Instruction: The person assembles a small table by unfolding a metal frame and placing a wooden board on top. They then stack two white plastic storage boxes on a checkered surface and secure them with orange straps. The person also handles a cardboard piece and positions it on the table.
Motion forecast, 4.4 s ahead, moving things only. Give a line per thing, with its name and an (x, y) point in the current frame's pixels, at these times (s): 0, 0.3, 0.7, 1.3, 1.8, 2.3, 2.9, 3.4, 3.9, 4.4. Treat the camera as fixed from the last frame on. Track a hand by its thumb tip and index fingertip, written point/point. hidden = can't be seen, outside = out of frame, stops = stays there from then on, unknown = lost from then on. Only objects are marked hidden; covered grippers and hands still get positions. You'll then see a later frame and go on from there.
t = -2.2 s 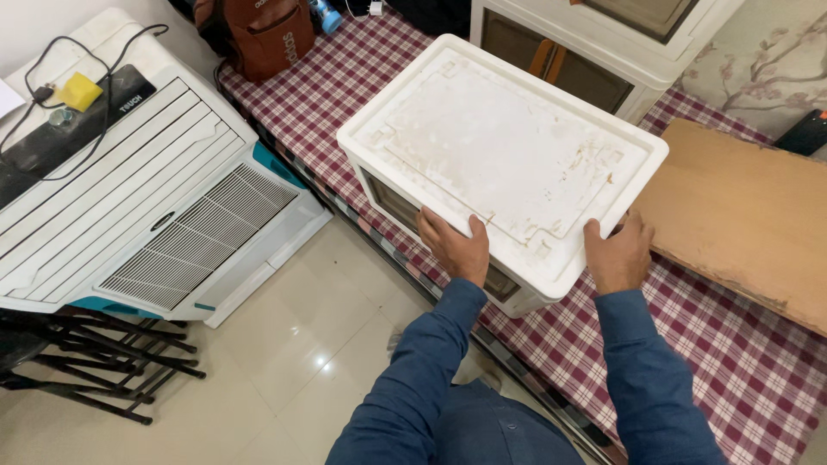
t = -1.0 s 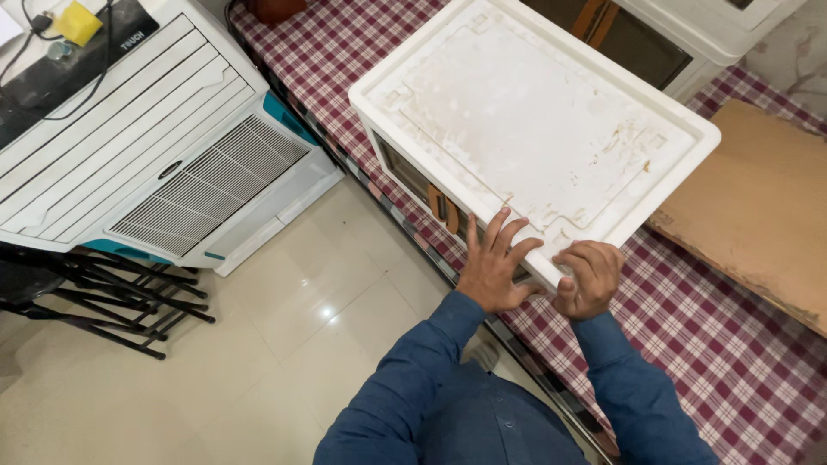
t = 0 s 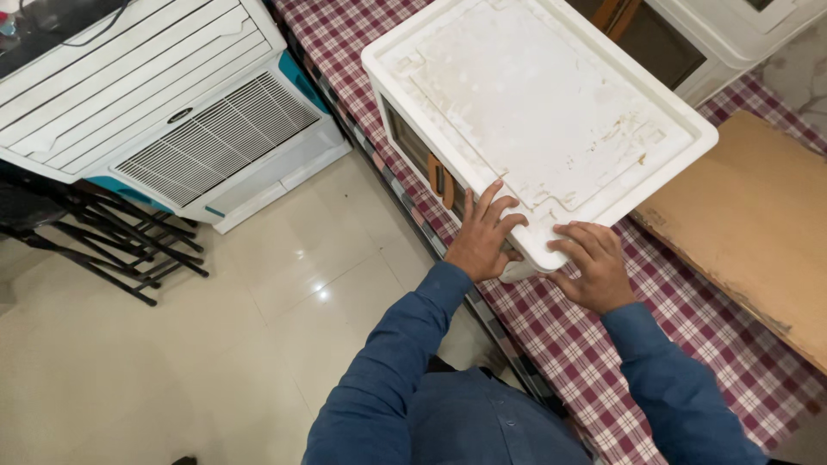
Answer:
left hand: (516, 256)/(523, 223) (518, 256)/(529, 227) (496, 244)/(501, 218) (500, 259)/(512, 238) (523, 272)/(513, 242) (508, 289)/(507, 250) (550, 266)/(547, 243) (544, 269)/(537, 248) (543, 269)/(539, 249) (488, 216)/(486, 196)
right hand: (543, 273)/(552, 247) (551, 267)/(555, 248) (543, 269)/(553, 245) (543, 270)/(553, 240) (555, 274)/(555, 241) (558, 268)/(560, 237) (556, 268)/(558, 235) (550, 271)/(555, 235) (539, 282)/(544, 240) (518, 224)/(512, 204)

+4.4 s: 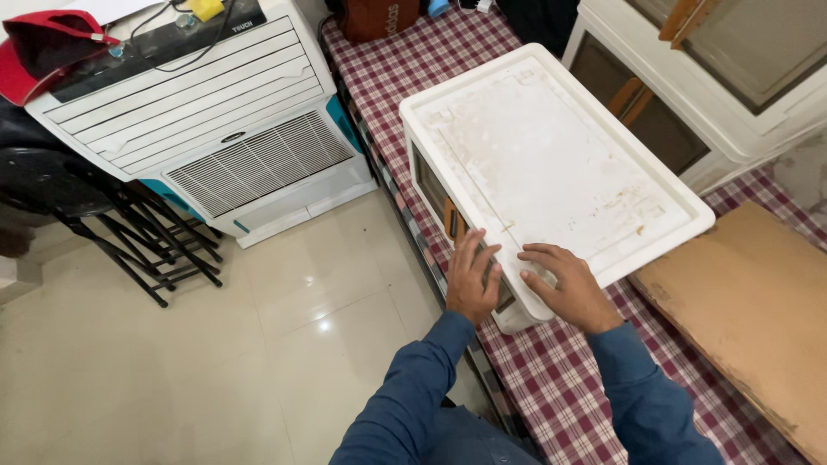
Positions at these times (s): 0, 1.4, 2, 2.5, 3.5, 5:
white plastic storage box with orange handles: (545, 183) (530, 176) (526, 188) (526, 193) (528, 198) (535, 199)
left hand: (497, 266)/(497, 247) (412, 127)/(393, 110) (574, 181)/(584, 160) (661, 210)/(683, 196) (680, 227)/(686, 215) (535, 72)/(540, 69)
right hand: (523, 277)/(520, 257) (435, 148)/(439, 134) (678, 213)/(712, 211) (708, 235)/(708, 244) (708, 232)/(708, 236) (560, 94)/(569, 115)

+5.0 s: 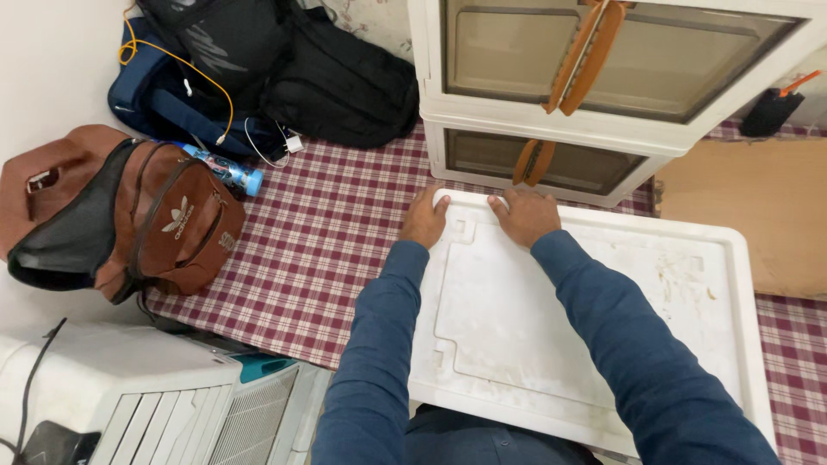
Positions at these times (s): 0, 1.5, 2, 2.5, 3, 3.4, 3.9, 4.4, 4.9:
white plastic storage box with orange handles: (581, 323) (596, 341) (581, 367) (571, 372) (568, 386) (574, 381) (574, 368) (590, 320) (612, 323)
left hand: (446, 196)/(441, 184) (463, 319)/(457, 293) (498, 438)/(510, 410) (489, 407)/(505, 388) (513, 389)/(540, 346) (549, 395)/(567, 340) (561, 365)/(586, 328) (543, 293)/(570, 246) (562, 275)/(595, 226)
right hand: (493, 200)/(508, 202) (536, 425)/(554, 383) (575, 451)/(597, 426) (581, 438)/(611, 419) (588, 413)/(622, 389) (603, 402)/(630, 369) (597, 380)/(632, 350) (621, 317)/(664, 276) (653, 306)/(711, 260)

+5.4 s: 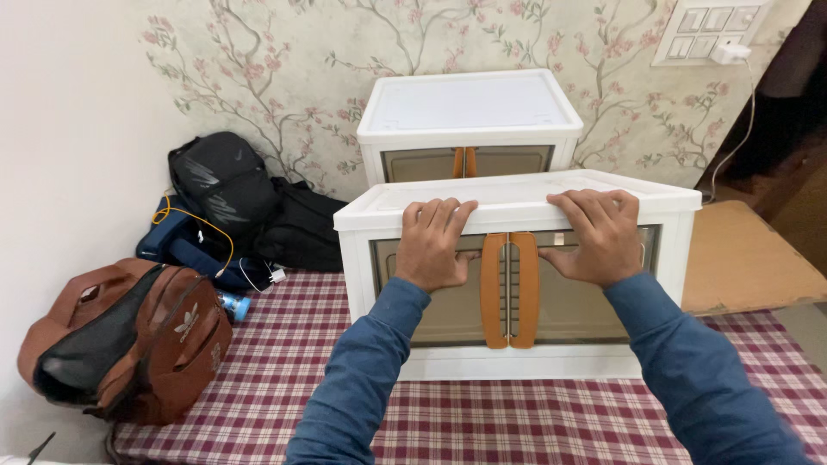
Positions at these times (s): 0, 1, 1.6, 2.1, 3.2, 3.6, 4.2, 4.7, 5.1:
white plastic storage box with orange handles: (514, 271) (503, 117) (491, 62) (481, 67) (464, 38) (465, 39) (466, 33) (469, 40) (462, 29)
left hand: (471, 252)/(472, 202) (450, 114)/(443, 46) (437, 57)/outside (433, 79)/(426, 27) (423, 27)/outside (430, 30)/outside (423, 24)/outside (414, 15)/outside (424, 23)/outside
right hand: (540, 249)/(553, 197) (527, 111)/(551, 40) (510, 52)/outside (489, 81)/(513, 28) (498, 31)/outside (487, 32)/outside (485, 30)/outside (488, 30)/outside (484, 25)/outside

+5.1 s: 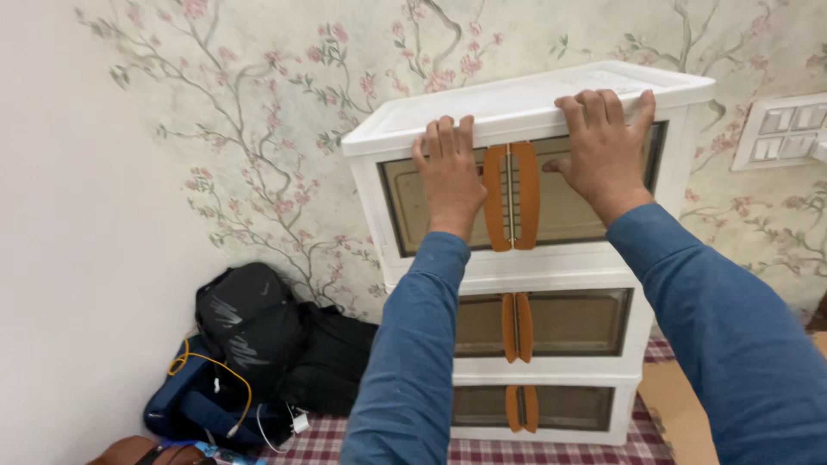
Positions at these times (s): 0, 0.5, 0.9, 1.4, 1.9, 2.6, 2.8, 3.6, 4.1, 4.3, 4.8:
white plastic storage box with orange handles: (519, 178) (511, 179) (512, 181) (514, 206) stops
left hand: (472, 174)/(469, 118) (476, 178)/(462, 114) (479, 178)/(466, 119) (541, 263)/(506, 225) (562, 416)/(535, 382) outside outside outside outside outside outside
right hand: (546, 171)/(563, 104) (540, 172)/(562, 99) (545, 179)/(581, 116) (570, 250)/(612, 210) (609, 411)/(638, 378) outside outside outside outside outside outside

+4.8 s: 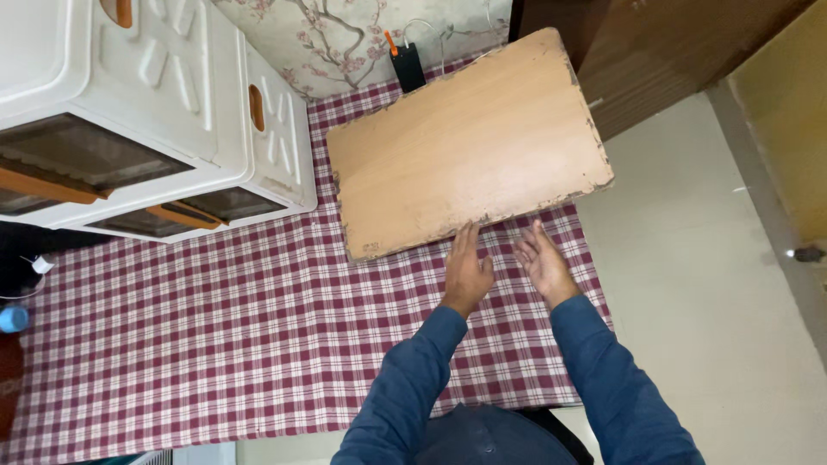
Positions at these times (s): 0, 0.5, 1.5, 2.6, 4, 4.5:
wooden-top folding table: (468, 149) (471, 152) (456, 193) (433, 269) (171, 414) (163, 382)
left hand: (487, 259)/(474, 223) (494, 227)/(496, 194) (448, 254)/(454, 231) (400, 281)/(398, 271) outside (61, 428)/(47, 417)
right hand: (540, 225)/(532, 226) (535, 197)/(527, 204) (503, 228)/(499, 230) (459, 291)/(483, 286) outside/(108, 455) (66, 424)/(75, 407)

